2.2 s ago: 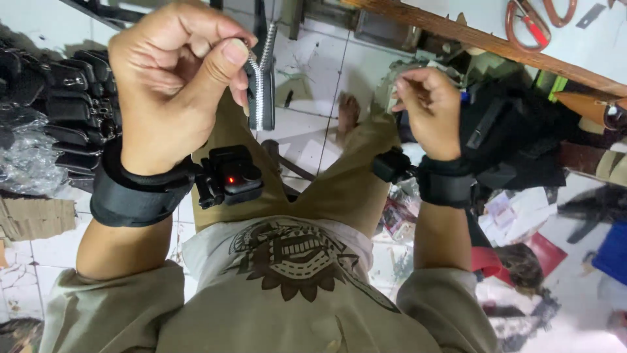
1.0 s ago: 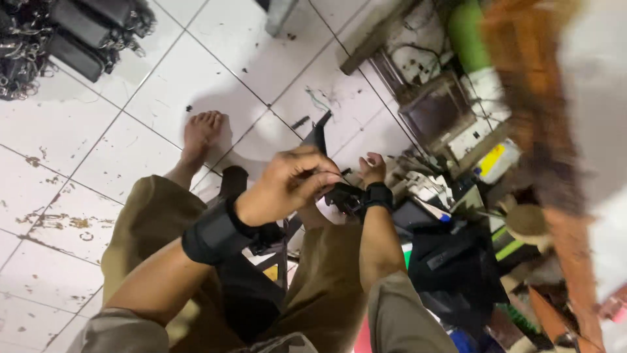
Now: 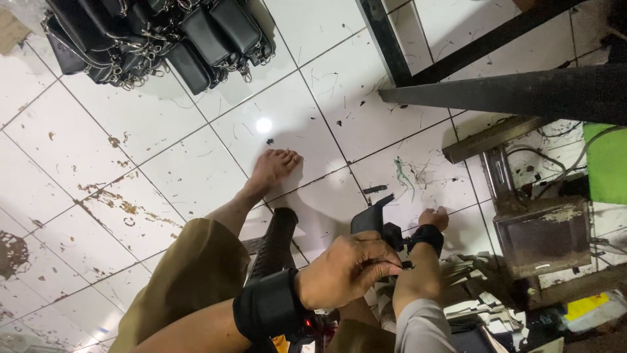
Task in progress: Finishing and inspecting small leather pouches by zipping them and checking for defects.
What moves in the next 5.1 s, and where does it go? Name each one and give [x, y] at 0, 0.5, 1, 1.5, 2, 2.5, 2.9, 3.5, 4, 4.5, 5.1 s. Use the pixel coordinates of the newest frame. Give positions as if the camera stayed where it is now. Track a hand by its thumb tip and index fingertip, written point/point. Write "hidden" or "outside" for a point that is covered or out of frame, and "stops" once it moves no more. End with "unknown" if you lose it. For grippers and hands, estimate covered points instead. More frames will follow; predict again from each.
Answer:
black zippered leather pouch: [368, 224] [376, 229] [379, 219] [375, 217] [361, 239] [410, 344] outside outside hidden hidden hidden
left hand: [393, 273]/[397, 268] [399, 277]/[400, 271] [399, 268]/[402, 261] [393, 265]/[396, 260] [384, 297]/[388, 291] outside outside outside unknown
right hand: [433, 209]/[439, 208] [424, 216]/[427, 217] [413, 197]/[417, 195] [405, 192]/[405, 190] [365, 222]/[362, 217] [334, 220]/[336, 210] [339, 232]/[339, 228] [338, 194]/[335, 187] outside unknown

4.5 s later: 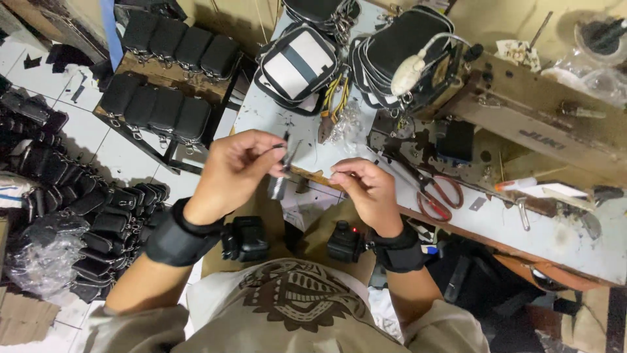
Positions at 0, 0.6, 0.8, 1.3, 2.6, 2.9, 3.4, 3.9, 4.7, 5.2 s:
black zippered leather pouch: [279, 178] [276, 171] [276, 169] [275, 165] [286, 164] [283, 164] [294, 162] [301, 157] [301, 163] [295, 162]
small metal zipper slider: [332, 176] [295, 134] [293, 129] [290, 128] [297, 140] [293, 143] [296, 139] [298, 141] hidden hidden
left hand: [279, 151]/[285, 143] [283, 144]/[291, 135] [283, 143]/[291, 134] [286, 140]/[295, 130] [290, 135]/[293, 138] [289, 136]/[292, 141] [290, 135]/[290, 143] [289, 138]/[296, 142] [297, 143]/[296, 153] [297, 143]/[295, 152]
right hand: [337, 179]/[337, 170] [300, 140]/[300, 128] [297, 134]/[298, 124] [295, 130]/[293, 121] [301, 147]/[303, 149] [298, 153]/[300, 160] [293, 149]/[311, 137] [294, 148]/[305, 140] [297, 150]/[299, 145] [294, 149]/[297, 144]

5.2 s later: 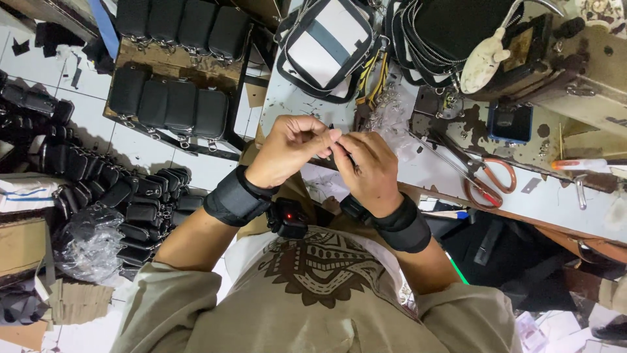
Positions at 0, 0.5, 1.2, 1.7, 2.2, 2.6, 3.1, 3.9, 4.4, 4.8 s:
black zippered leather pouch: [335, 155] [328, 160] [333, 157] [336, 153] [318, 146] [317, 147] [318, 149] [319, 139] [332, 133] [332, 140]
long red-handled screwdriver: [462, 174] [462, 174] [462, 174] [462, 174] [462, 174] [461, 169] [416, 163] [415, 164] [426, 163] [436, 170]
left hand: [335, 134]/[333, 143] [327, 129]/[328, 132] [333, 135]/[336, 139] [338, 125]/[338, 130] [323, 113]/[323, 118] [322, 116]/[320, 120] [328, 122]/[327, 126] [327, 107]/[327, 116] [341, 166]/[341, 117] [341, 172]/[344, 126]
right hand: [334, 142]/[338, 137] [327, 141]/[333, 135] [343, 145]/[346, 141] [341, 149]/[351, 141] [423, 155]/[425, 145] [451, 160]/[441, 149] [385, 148]/[371, 144] [325, 159]/[345, 165] [334, 152]/[358, 163] [349, 154]/[359, 152]

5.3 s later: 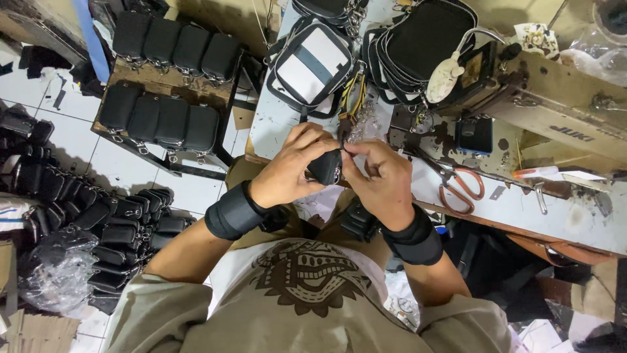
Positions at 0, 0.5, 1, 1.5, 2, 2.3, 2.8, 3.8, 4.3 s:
black zippered leather pouch: [326, 166] [323, 165] [321, 165] [323, 165] [321, 164] [315, 163] stops
long red-handled screwdriver: [411, 157] hidden hidden hidden hidden hidden hidden [434, 178] [437, 184]
left hand: [325, 185]/[340, 147] [327, 185]/[340, 145] [329, 184]/[336, 142] [328, 187]/[339, 139] [321, 181]/[338, 136] [323, 185]/[334, 138] [325, 180]/[335, 131] [310, 180]/[331, 134] [324, 184]/[335, 135]
right hand: [348, 153]/[349, 146] [344, 165]/[343, 159] [342, 159]/[331, 150] [343, 154]/[339, 147] [338, 156]/[339, 155] [337, 161]/[326, 149] [384, 154]/[366, 147] [368, 159]/[349, 148] [367, 154]/[343, 149]

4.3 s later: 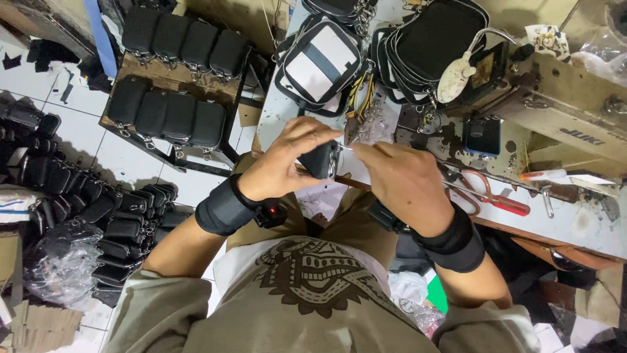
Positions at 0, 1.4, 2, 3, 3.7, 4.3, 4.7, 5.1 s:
black zippered leather pouch: [320, 159] [325, 159] [324, 151] [336, 160] [341, 171] [334, 170] [338, 179] [339, 180]
long red-handled screwdriver: [446, 182] [453, 174] [439, 169] hidden hidden hidden [391, 175] [393, 174]
left hand: [329, 181]/[342, 132] [334, 185]/[347, 133] [337, 183]/[339, 123] [353, 188]/[351, 140] [335, 192]/[346, 152] [339, 188]/[347, 146] [352, 204]/[352, 154] [349, 207]/[349, 159]
right hand: [374, 152]/[350, 146] [370, 149]/[362, 152] [351, 160]/[351, 136] [355, 155]/[360, 134] [338, 159]/[347, 146] [353, 154]/[365, 145] [355, 158]/[368, 154] [358, 159]/[364, 154]

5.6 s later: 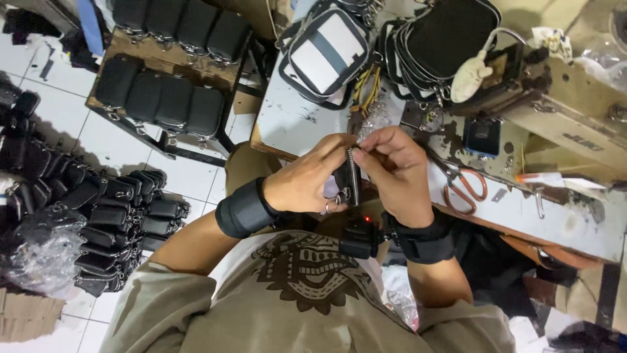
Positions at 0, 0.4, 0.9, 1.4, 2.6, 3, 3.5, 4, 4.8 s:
black zippered leather pouch: [346, 176] [346, 174] [343, 167] [345, 164] [331, 156] [329, 153] [325, 148] [320, 146] [316, 141]
long red-handled screwdriver: hidden hidden hidden [406, 170] [420, 161] [419, 158] [409, 160] [386, 152] [443, 194]
left hand: [347, 208]/[355, 152] [339, 190]/[357, 154] [338, 183]/[355, 146] [336, 178]/[352, 143] [335, 171]/[351, 129] [328, 171]/[348, 125] [320, 165]/[342, 122] [314, 161]/[336, 120] [307, 151]/[337, 120]
right hand: [355, 152]/[366, 145] [356, 158]/[368, 154] [350, 164]/[366, 156] [354, 154]/[368, 148] [348, 149]/[349, 139] [347, 150]/[346, 145] [446, 154]/[401, 143] [377, 150]/[378, 134] [397, 170]/[363, 154]

